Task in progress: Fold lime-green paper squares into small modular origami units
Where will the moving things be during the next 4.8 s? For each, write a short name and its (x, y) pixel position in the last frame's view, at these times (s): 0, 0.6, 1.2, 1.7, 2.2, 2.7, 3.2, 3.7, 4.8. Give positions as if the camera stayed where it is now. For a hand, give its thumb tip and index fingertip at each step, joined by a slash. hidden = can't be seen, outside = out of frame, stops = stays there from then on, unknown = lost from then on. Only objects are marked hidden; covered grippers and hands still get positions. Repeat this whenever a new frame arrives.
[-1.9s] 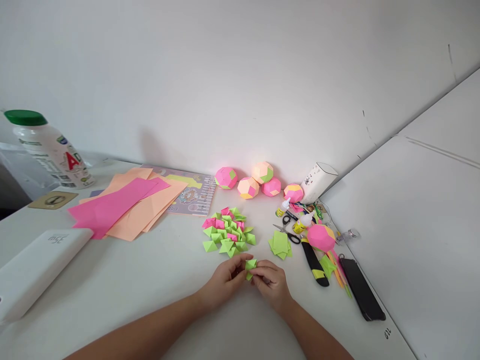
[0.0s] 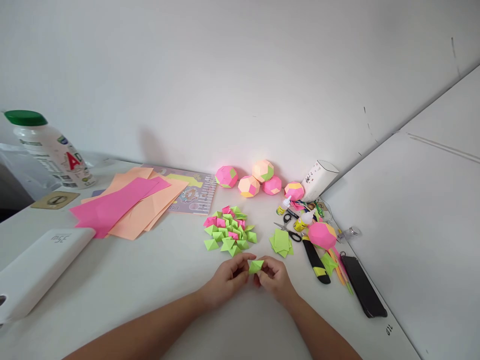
folded lime-green origami unit: (255, 266) (256, 266) (255, 268) (256, 259) (259, 254) (252, 255) stops
left hand: (249, 272)/(256, 260) (251, 271)/(255, 258) (249, 265)/(253, 259) (252, 268)/(249, 282) (261, 341)/(275, 301) (261, 341)/(274, 304) (260, 339)/(275, 305) (258, 331)/(277, 304) (261, 333)/(275, 305)
right hand: (257, 272)/(257, 276) (256, 273)/(257, 276) (257, 270)/(254, 266) (261, 263)/(257, 273) (265, 253)/(260, 256) (258, 254)/(253, 248) (265, 273)/(258, 259) (351, 282)/(361, 271) (312, 262)/(312, 248)

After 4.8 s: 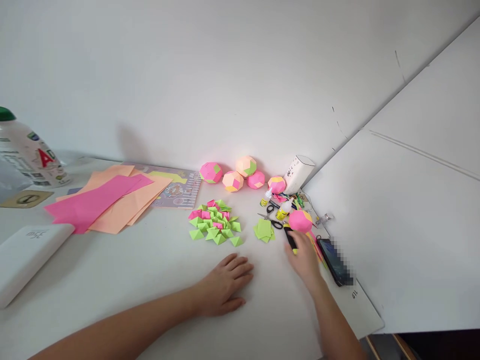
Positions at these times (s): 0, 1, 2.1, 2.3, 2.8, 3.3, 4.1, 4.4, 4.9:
lime-green paper square: (264, 229) (243, 247) (242, 250) (237, 250) (239, 254) (236, 248) stops
left hand: (243, 304)/(256, 280) (240, 259)/(247, 254) (239, 248)/(241, 255) (241, 248)/(241, 256) (236, 243)/(235, 250) (230, 238)/(227, 249) (234, 243)/(236, 253) (242, 251)/(237, 252) (242, 251)/(237, 255)
right hand: (290, 243)/(290, 232) (250, 249)/(241, 249) (236, 260)/(240, 258) (240, 254)/(240, 256) (246, 245)/(239, 252) (244, 247)/(242, 244) (242, 250)/(243, 254) (242, 249)/(240, 250) (242, 248)/(244, 249)

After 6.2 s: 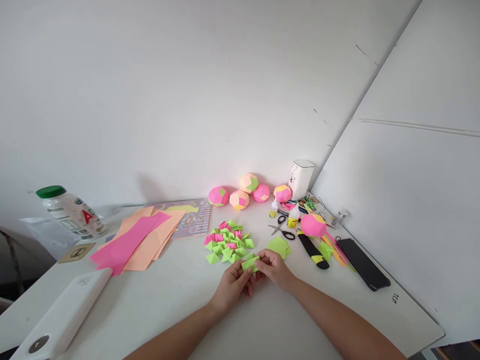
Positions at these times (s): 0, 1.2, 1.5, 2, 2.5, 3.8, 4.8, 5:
right hand: (255, 262)/(256, 262) (255, 261)/(256, 265) (255, 262)/(256, 264) (255, 262)/(256, 264) (255, 261)/(256, 265) (257, 279)/(255, 280) (254, 272)/(254, 271) (255, 269)/(255, 271)

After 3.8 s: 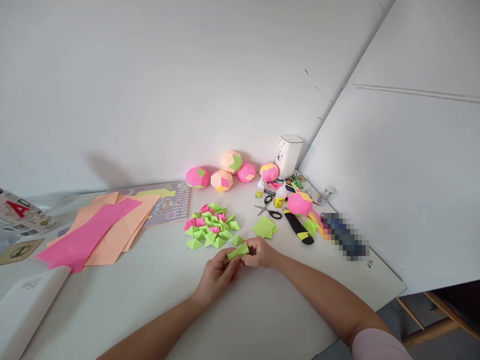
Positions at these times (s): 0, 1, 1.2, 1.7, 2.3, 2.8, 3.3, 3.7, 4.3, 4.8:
lime-green paper square: (239, 251) (235, 249) (236, 250) (238, 244) (236, 247) (236, 243) (238, 248) (231, 245) (233, 249) (236, 245)
left hand: (238, 258)/(240, 253) (236, 256)/(239, 253) (240, 257)/(239, 260) (235, 252)/(232, 261) (229, 244)/(233, 247) (231, 244)/(233, 247) (235, 248)/(237, 244) (229, 243)/(230, 252) (232, 244)/(233, 252) (234, 244)/(239, 250)
right hand: (243, 260)/(241, 261) (239, 254)/(240, 253) (241, 251)/(241, 252) (242, 244)/(246, 248) (240, 247)/(240, 247) (239, 245)/(240, 245) (239, 246)/(241, 240) (241, 249)/(245, 245) (239, 262)/(235, 249) (238, 250)/(240, 253)

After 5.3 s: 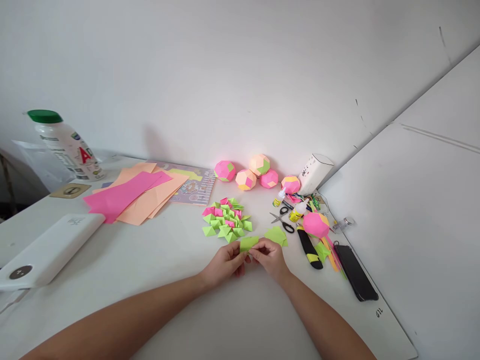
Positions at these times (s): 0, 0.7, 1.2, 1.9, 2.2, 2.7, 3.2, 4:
left hand: (251, 252)/(248, 258) (251, 252)/(247, 259) (250, 247)/(252, 251) (250, 249)/(249, 254) (250, 250)/(248, 256) (250, 257)/(246, 262) (247, 253)/(242, 256) (250, 248)/(239, 249)
right hand: (250, 251)/(254, 254) (253, 248)/(257, 249) (252, 247)/(253, 253) (252, 247)/(254, 255) (253, 247)/(254, 255) (250, 257)/(252, 258) (260, 245)/(261, 249) (254, 249)/(254, 253)

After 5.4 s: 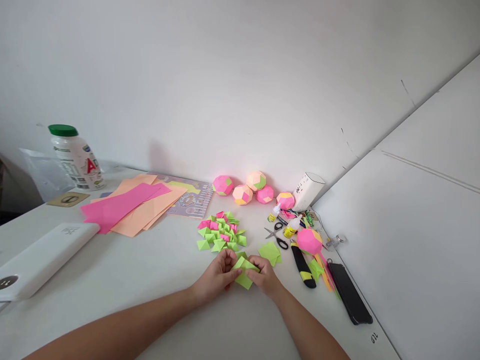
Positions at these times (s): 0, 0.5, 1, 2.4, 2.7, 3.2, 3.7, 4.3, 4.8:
left hand: (244, 266)/(236, 263) (244, 269)/(247, 258) (246, 268)/(248, 258) (245, 270)/(248, 260) (243, 269)/(247, 261) (244, 271)/(249, 259) (244, 268)/(249, 260) (244, 269)/(250, 267) (243, 270)/(250, 268)
right hand: (246, 271)/(251, 274) (245, 267)/(248, 273) (245, 267)/(246, 273) (245, 269)/(251, 279) (245, 271)/(256, 278) (247, 268)/(255, 278) (244, 269)/(250, 278) (245, 269)/(249, 264) (246, 267)/(247, 264)

